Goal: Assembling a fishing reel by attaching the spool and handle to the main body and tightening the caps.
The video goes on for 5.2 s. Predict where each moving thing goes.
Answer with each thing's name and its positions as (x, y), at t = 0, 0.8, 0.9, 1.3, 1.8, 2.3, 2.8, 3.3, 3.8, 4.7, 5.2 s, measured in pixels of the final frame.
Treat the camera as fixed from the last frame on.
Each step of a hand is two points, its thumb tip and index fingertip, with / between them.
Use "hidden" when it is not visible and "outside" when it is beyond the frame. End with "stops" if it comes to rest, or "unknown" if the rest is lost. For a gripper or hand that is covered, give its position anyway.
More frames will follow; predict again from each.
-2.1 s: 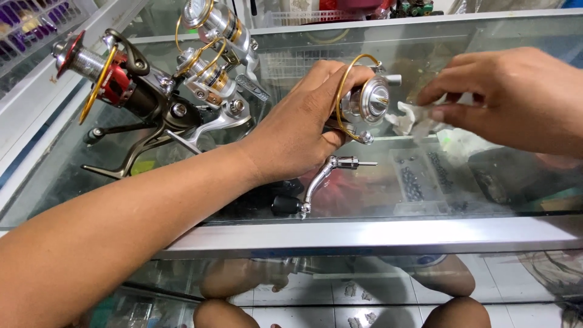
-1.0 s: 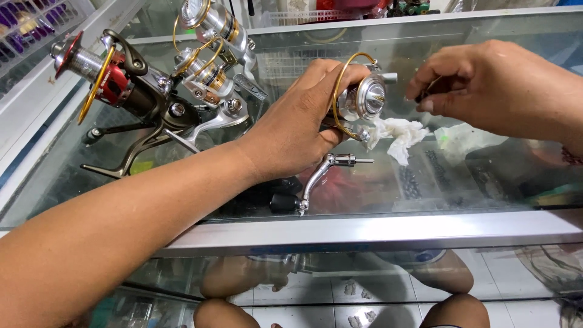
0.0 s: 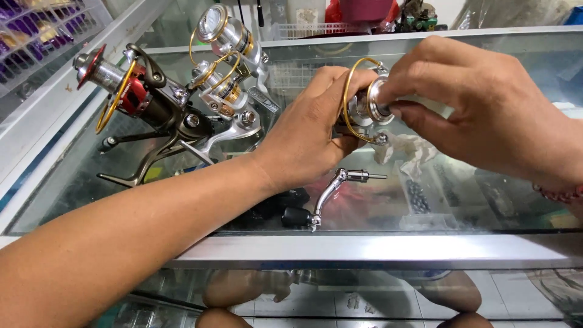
silver spinning reel with gold bail: (363, 106) (363, 109) (364, 110) (358, 114) (361, 111) (362, 108) (353, 92) (403, 122) (513, 226) (498, 140) (509, 140)
crumpled white tissue: (410, 151) (410, 151) (410, 151) (410, 151) (410, 151) (410, 151) (435, 170) (539, 153) outside stops
round silver spool drag cap: (383, 98) (385, 103) (388, 105) (379, 107) (383, 109) (386, 106) (369, 73) (430, 100) (572, 201) (564, 98) (581, 100)
silver crank handle with black knob: (326, 194) (326, 194) (326, 194) (326, 194) (326, 194) (326, 194) (326, 194) (326, 194) (326, 194) (384, 177) (410, 183)
left hand: (355, 141)/(378, 83) (338, 143)/(378, 81) (351, 143)/(379, 81) (357, 142)/(374, 78) (343, 145)/(365, 82) (360, 145)/(362, 56) (372, 131)/(353, 59) (395, 192)/(425, 91) outside/(548, 211) (366, 188)/(370, 172) (383, 188)/(374, 199)
right hand: (392, 106)/(379, 96) (412, 112)/(390, 118) (400, 117)/(399, 97) (397, 122)/(375, 109) (383, 142)/(394, 90) (402, 120)/(397, 96) (466, 185)/(448, 180) outside/(568, 112) outside outside outside

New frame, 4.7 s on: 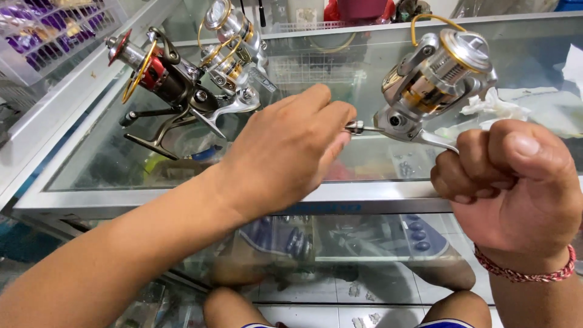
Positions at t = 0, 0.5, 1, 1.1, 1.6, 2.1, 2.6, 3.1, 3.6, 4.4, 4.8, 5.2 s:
silver spinning reel with gold bail: (432, 84) (437, 81) (432, 84) (432, 86) (413, 114) (367, 65) (343, 46) (355, 55) (351, 71) stops
round silver spool drag cap: (471, 46) (479, 46) (473, 51) (473, 53) (435, 96) (402, 65) (376, 41) (355, 22) (352, 47) (352, 52) (348, 51) (348, 52)
silver crank handle with black knob: (355, 128) (370, 124) (377, 128) (373, 132) (345, 167) (328, 163) (296, 138) (306, 125) (298, 138) (311, 140) stops
small silver handle screw cap: (408, 95) (408, 95) (408, 95) (408, 95) (408, 95) (408, 95) (408, 95) (407, 91) (382, 105) (382, 96) stops
left hand: (342, 139)/(344, 124) (353, 133)/(343, 136) (361, 141)/(346, 141) (362, 145)/(348, 141) (355, 157)/(349, 147) (401, 104)/(361, 32) (378, 58)/(352, 25) (379, 77)/(363, 12) (368, 97)/(350, 39) (373, 104)/(354, 43) (367, 103)/(353, 48) (365, 105)/(353, 50)
right hand: (514, 147)/(518, 178) (518, 147)/(521, 178) (511, 155)/(510, 191) (508, 163)/(509, 195) (441, 224)/(464, 244) (367, 149)/(434, 185) (427, 102)/(429, 52) (398, 102)/(388, 96) (378, 110)/(377, 106) (382, 105)/(381, 86) (379, 104)/(371, 90) (377, 103)/(369, 91)

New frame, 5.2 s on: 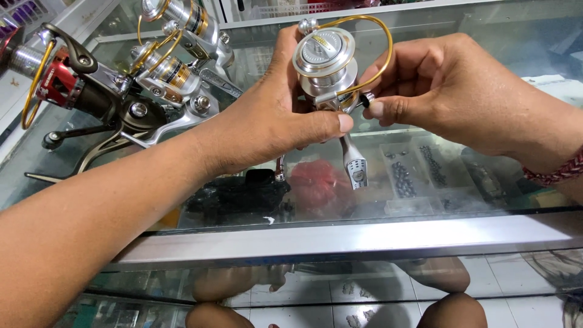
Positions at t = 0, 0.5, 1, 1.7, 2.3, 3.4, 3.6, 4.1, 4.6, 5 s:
silver spinning reel with gold bail: (328, 78) (330, 79) (331, 79) (331, 82) (330, 85) stops
round silver spool drag cap: (322, 47) (323, 48) (325, 49) (327, 50) (325, 54) stops
small silver handle screw cap: (366, 98) (366, 102) (364, 105) (363, 107) stops
left hand: (347, 122)/(330, 44) (349, 122)/(333, 44) (349, 124)/(332, 33) (347, 128)/(329, 29) (346, 131)/(332, 37) (340, 136)/(334, 33) (342, 135)/(330, 33) (342, 135)/(329, 27) (341, 135)/(331, 47) (342, 136)/(332, 38)
right hand: (364, 113)/(354, 96) (361, 120)/(358, 98) (366, 123)/(358, 105) (363, 127)/(360, 100) (358, 122)/(384, 133) (369, 120)/(366, 105) (363, 112)/(358, 107) (361, 112)/(346, 107) (408, 116)/(367, 93) (406, 123)/(352, 113)

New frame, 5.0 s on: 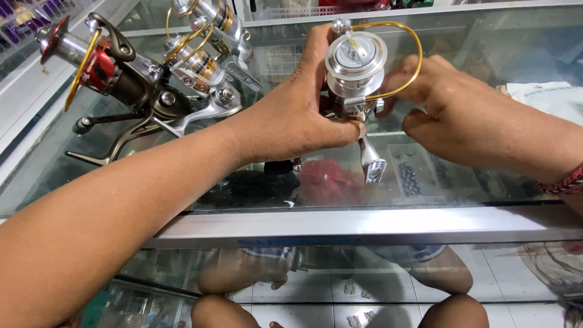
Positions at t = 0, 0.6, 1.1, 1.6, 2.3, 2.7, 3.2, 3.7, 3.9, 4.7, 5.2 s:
right hand: (421, 119)/(370, 108) (430, 116)/(388, 86) (425, 115)/(389, 91) (418, 120)/(384, 96) (411, 124)/(386, 107) (410, 130)/(385, 120) (410, 122)/(384, 110) (415, 126)/(390, 102) (412, 112)/(386, 106) (371, 119)/(374, 108) (371, 119)/(368, 119)

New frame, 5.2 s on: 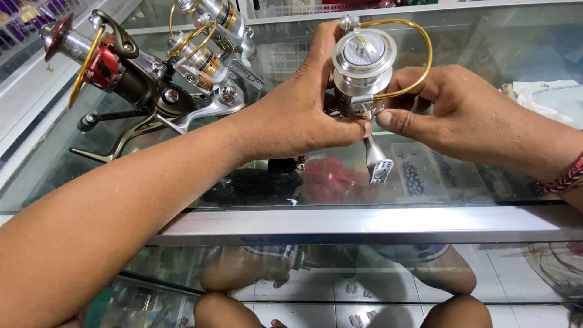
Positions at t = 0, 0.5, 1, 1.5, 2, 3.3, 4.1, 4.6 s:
silver spinning reel with gold bail: (363, 78) (363, 77) (365, 80) (366, 81) (370, 83) (369, 83) (372, 86) (391, 98)
round silver spool drag cap: (363, 49) (365, 48) (366, 51) (368, 51) (373, 54) (374, 51) (381, 52) (414, 50)
silver crank handle with black knob: (299, 162) (301, 163) (302, 164) (303, 165) (306, 167) (309, 167) (316, 168) (327, 203)
left hand: (370, 126)/(370, 41) (376, 126)/(371, 31) (373, 128)/(371, 36) (372, 128)/(371, 43) (375, 132)/(375, 44) (373, 130)/(376, 40) (369, 137)/(377, 34) (384, 154)/(411, 20)
right hand: (377, 117)/(373, 117) (375, 128)/(372, 96) (378, 120)/(381, 109) (382, 116)/(385, 107) (382, 115)/(376, 107) (379, 124)/(367, 97) (393, 131)/(389, 110) (437, 261)/(483, 268)

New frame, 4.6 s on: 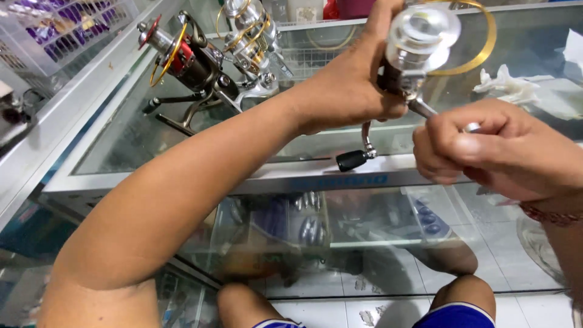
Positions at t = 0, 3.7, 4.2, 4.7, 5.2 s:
silver spinning reel with gold bail: (412, 59) (541, 29) (541, 29) (561, 18) (561, 18)
silver crank handle with black knob: (366, 141) (493, 51) (493, 52) (508, 51) hidden
silver and gold spinning reel with handle: (255, 25) hidden hidden (360, 48) (380, 57)
right hand: (451, 143)/(480, 160) (559, 29)/(544, 44) (573, 18)/(565, 32) (508, 103)/(489, 95) (434, 67)/(422, 47)

